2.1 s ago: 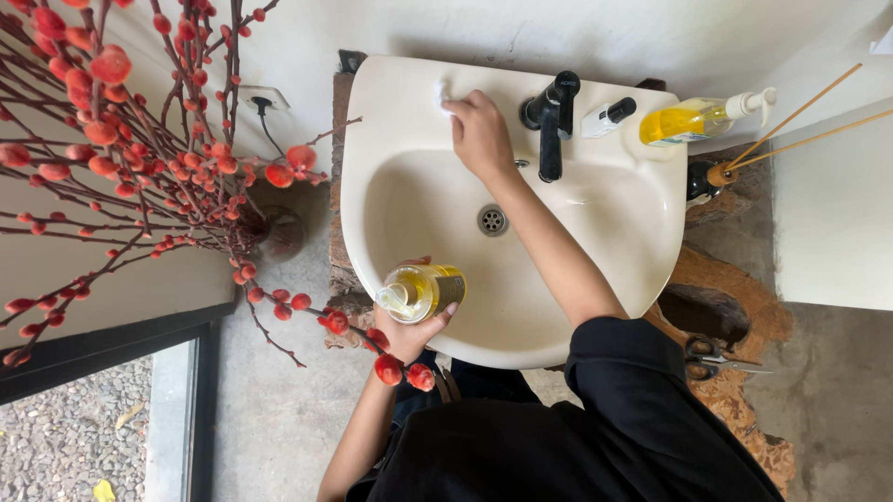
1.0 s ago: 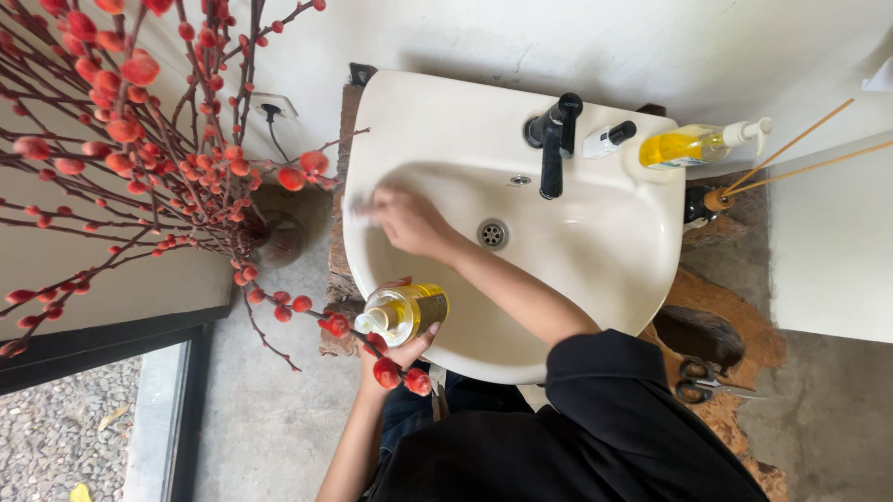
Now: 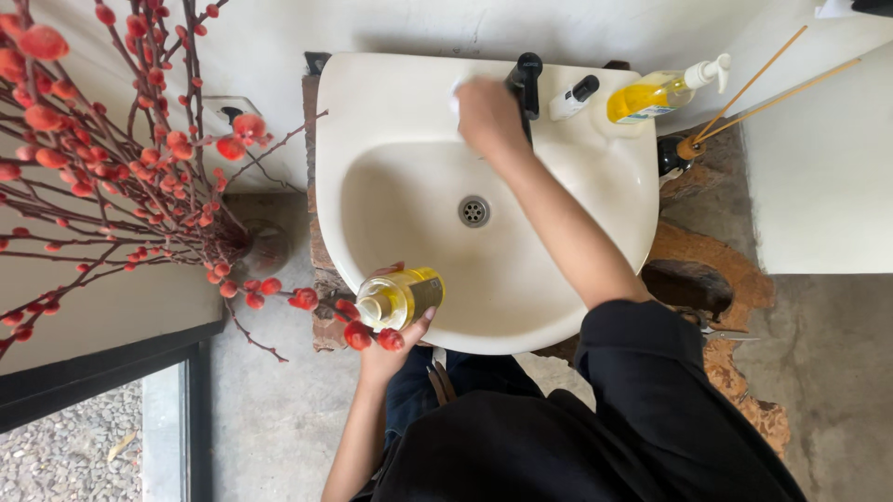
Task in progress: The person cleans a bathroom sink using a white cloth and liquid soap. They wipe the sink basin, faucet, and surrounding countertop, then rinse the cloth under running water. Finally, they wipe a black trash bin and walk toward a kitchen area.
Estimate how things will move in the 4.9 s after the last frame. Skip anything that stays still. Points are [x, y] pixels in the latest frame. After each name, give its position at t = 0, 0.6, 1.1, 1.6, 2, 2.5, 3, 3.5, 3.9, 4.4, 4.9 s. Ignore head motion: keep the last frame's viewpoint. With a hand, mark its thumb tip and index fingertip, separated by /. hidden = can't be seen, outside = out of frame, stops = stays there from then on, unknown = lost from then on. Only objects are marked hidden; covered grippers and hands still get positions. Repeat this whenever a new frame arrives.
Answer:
small white cloth: [456, 100] [411, 137] [348, 190] [500, 157] [458, 128] [479, 95] [491, 142] [500, 113] [450, 134] hidden hidden
round pump bottle of yellow soap: [403, 297] [411, 302] [399, 315] [417, 306] [421, 304] [418, 302] [389, 303] [398, 298] [401, 288] [383, 302] [392, 291]
left hand: [429, 313]/[396, 272] [439, 319]/[405, 280] [426, 331]/[395, 296] [444, 321]/[418, 282] [448, 319]/[420, 282] [445, 317]/[416, 278] [419, 321]/[384, 279] [428, 311]/[396, 268] [429, 305]/[400, 263] [409, 319]/[376, 279] [421, 307]/[387, 263]
right hand: [474, 111]/[466, 111] [432, 150]/[415, 139] [372, 194]/[350, 192] [513, 163]/[507, 149] [465, 148]/[459, 127] [483, 124]/[489, 99] [491, 169]/[500, 154] [505, 145]/[502, 114] [458, 163]/[452, 136] [487, 82]/[493, 81] [451, 144]/[450, 141]

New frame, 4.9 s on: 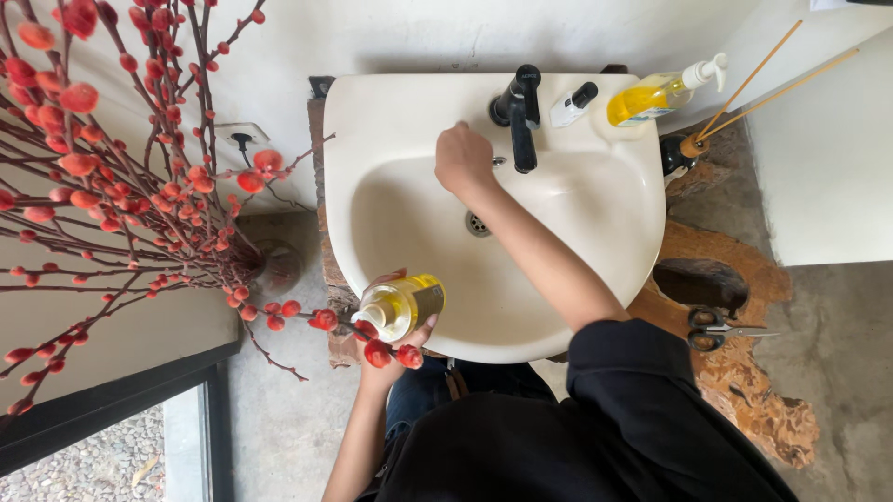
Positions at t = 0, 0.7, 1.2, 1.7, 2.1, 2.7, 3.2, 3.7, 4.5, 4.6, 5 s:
small white cloth: hidden [459, 238] [520, 242] [439, 209] [390, 185] [383, 233] [391, 217] [338, 259] [400, 198] [381, 200] [380, 227]
round pump bottle of yellow soap: [403, 305] [402, 168] [414, 83] [415, 91] stops
left hand: [432, 320]/[398, 279] [431, 189]/[397, 143] [435, 112]/[407, 63] [411, 134]/[365, 79] [363, 284]/[343, 266] [358, 303]/[348, 290] [342, 319]/[338, 304] [338, 326]/[336, 314] [339, 310]/[339, 297] [344, 303]/[344, 289] [352, 281]/[328, 260]
right hand: [454, 158]/[453, 155] [468, 244]/[453, 232] [525, 239]/[513, 225] [451, 219]/[435, 202] [401, 191]/[393, 185] [394, 252]/[383, 241] [397, 237]/[384, 223] [373, 258]/[347, 262] [405, 214]/[392, 204] [392, 224]/[379, 216] [391, 239]/[377, 229]

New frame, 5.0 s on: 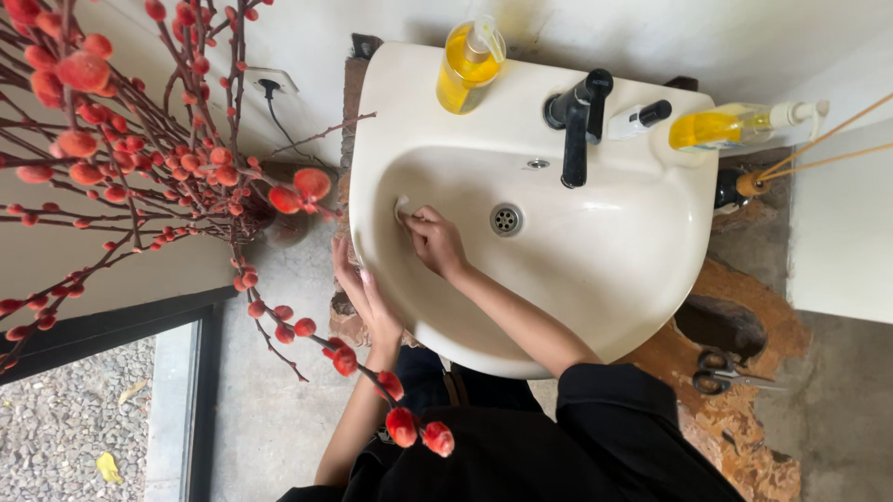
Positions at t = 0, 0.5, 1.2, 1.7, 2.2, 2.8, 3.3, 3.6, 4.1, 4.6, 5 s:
small white cloth: [402, 211] [468, 186] [465, 172] [477, 186] [446, 264] [462, 261] [515, 331] [491, 279] [470, 268] [464, 270] [475, 244]
left hand: [366, 270]/[343, 240] [440, 272]/[435, 256] [432, 283]/[434, 270] [415, 293]/[425, 269] [403, 295]/[389, 252] [410, 298]/[396, 252] [412, 295]/[407, 253] [403, 291]/[408, 256] stops
right hand: [411, 225]/[398, 212] [481, 208]/[468, 195] [482, 186]/[470, 176] [495, 191]/[482, 187] [452, 269]/[454, 278] [480, 273]/[466, 265] [519, 333]/[512, 330] [496, 288]/[488, 278] [471, 274]/[469, 267] [464, 275]/[461, 267] [469, 244]/[474, 240]

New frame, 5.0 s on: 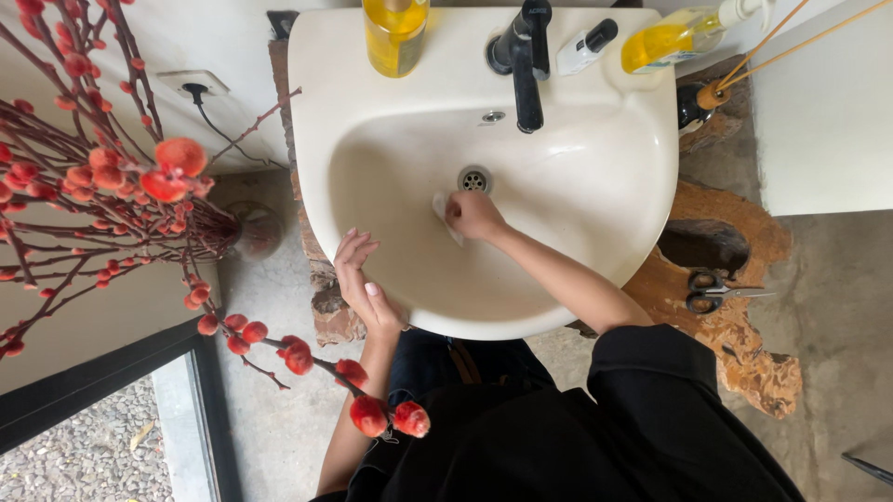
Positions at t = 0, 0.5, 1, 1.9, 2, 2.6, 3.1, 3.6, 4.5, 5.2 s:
small white cloth: [446, 213] [424, 177] [442, 158] [519, 182] [510, 185] [524, 167] [500, 138] [437, 168] [566, 136] [549, 136]
left hand: [371, 279]/[376, 244] [382, 283]/[370, 243] [387, 280]/[372, 242] [440, 260]/[443, 242] [452, 264]/[450, 245] [459, 280]/[456, 267] [461, 282]/[459, 272] [460, 282]/[457, 272] [456, 277]/[458, 265] [457, 276]/[460, 273]
right hand: [441, 215]/[444, 210] [426, 189]/[428, 182] [451, 170]/[445, 163] [535, 184]/[526, 185] [531, 190]/[519, 189] [542, 173]/[533, 173] [523, 142]/[523, 142] [459, 174]/[448, 167] [574, 147]/[567, 146] [564, 143]/[560, 143]

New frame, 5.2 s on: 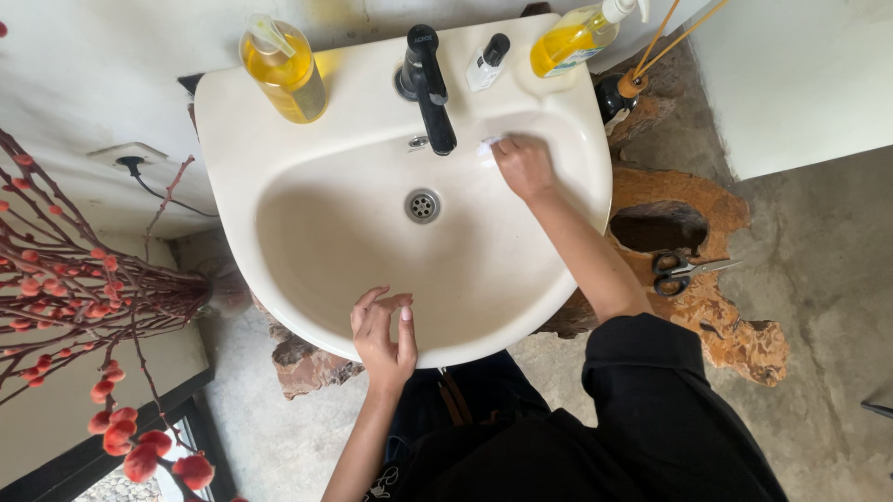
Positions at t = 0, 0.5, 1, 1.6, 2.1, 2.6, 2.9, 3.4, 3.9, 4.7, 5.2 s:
small white cloth: [487, 148] [536, 157] [491, 228] [484, 201] [506, 212] [507, 253] [474, 305] [407, 301] [369, 315] [394, 243] [395, 217]
left hand: [404, 306]/[407, 303] [395, 307]/[400, 302] [398, 301]/[403, 296] [403, 304]/[406, 299] [402, 302]/[406, 297] [402, 304]/[405, 299] [374, 325]/[383, 303] [350, 342]/[357, 308] [327, 332]/[310, 287] [340, 328]/[317, 290] [350, 318]/[326, 287]
right hand: [503, 152]/[499, 153] [551, 170]/[548, 174] [506, 230]/[496, 231] [509, 211]/[499, 208] [514, 211]/[506, 209] [508, 245]/[510, 242] [486, 301]/[472, 298] [418, 305]/[411, 298] [376, 303]/[375, 294] [404, 249]/[407, 247] [408, 227]/[407, 225]

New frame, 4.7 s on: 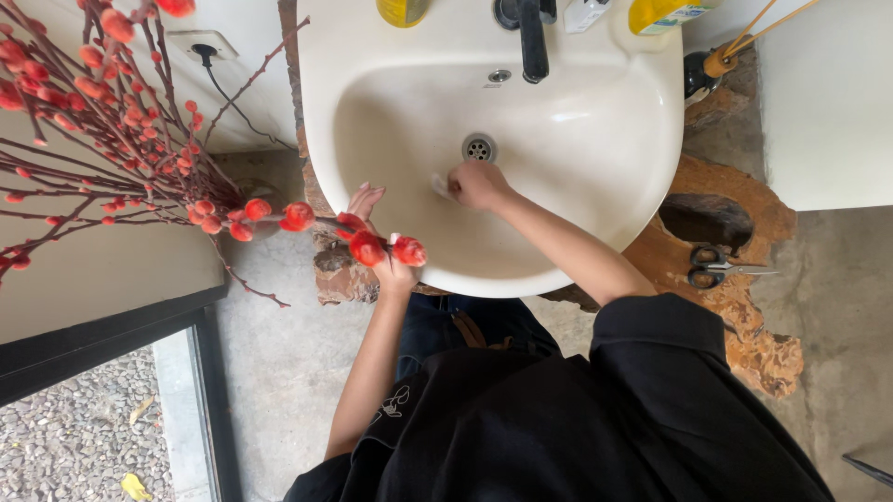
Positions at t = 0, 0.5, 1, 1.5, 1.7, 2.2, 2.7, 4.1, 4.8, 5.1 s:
small white cloth: [442, 184] [447, 161] [434, 131] [433, 129] [422, 115] [476, 183] [516, 224] [504, 204] [520, 198] [563, 237]
right hand: [452, 191]/[454, 192] [457, 174]/[456, 172] [438, 147]/[434, 143] [449, 136]/[436, 137] [437, 128]/[425, 124] [484, 184]/[475, 183] [538, 230]/[522, 231] [524, 200]/[516, 204] [542, 192]/[527, 196] [580, 226]/[570, 233]

